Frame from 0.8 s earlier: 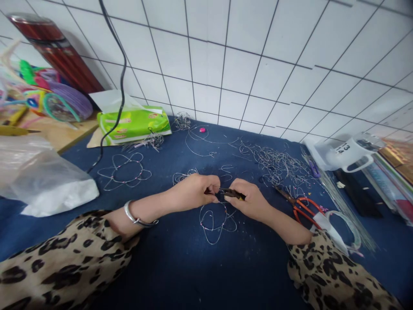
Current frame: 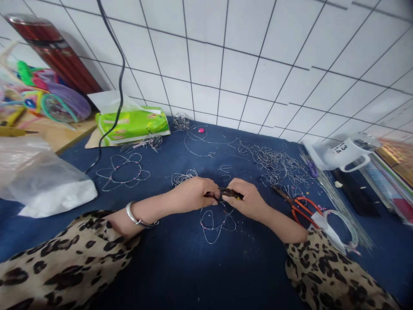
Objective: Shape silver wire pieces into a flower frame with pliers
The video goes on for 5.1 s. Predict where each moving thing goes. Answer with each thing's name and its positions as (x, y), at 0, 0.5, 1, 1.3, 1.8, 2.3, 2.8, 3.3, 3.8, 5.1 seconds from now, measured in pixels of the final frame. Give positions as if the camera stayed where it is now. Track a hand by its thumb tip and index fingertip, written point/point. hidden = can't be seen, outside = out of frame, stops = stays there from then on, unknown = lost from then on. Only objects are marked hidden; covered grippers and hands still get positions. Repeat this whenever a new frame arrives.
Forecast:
dark needle-nose pliers: (231, 193) (231, 194) (231, 194) (229, 194) (235, 190) (234, 202) (233, 200) (241, 189) (233, 196) (230, 195)
silver wire flower frame: (217, 219) (217, 218) (216, 218) (216, 217) (215, 216) (216, 216) (220, 213) stops
left hand: (217, 200)/(217, 200) (214, 198)/(213, 201) (211, 199)/(216, 201) (218, 199)/(220, 200) (217, 194)/(218, 197) (217, 193)/(218, 195) (219, 191)/(217, 194) (220, 191)/(217, 195) (220, 191)/(219, 194) (219, 188)/(215, 191)
right hand: (226, 197)/(228, 198) (225, 197)/(227, 198) (225, 199)/(226, 198) (225, 198)/(227, 199) (230, 195)/(228, 190) (239, 204)/(245, 202) (240, 202)/(243, 201) (251, 191)/(252, 191) (244, 195)/(245, 196) (240, 195)/(241, 195)

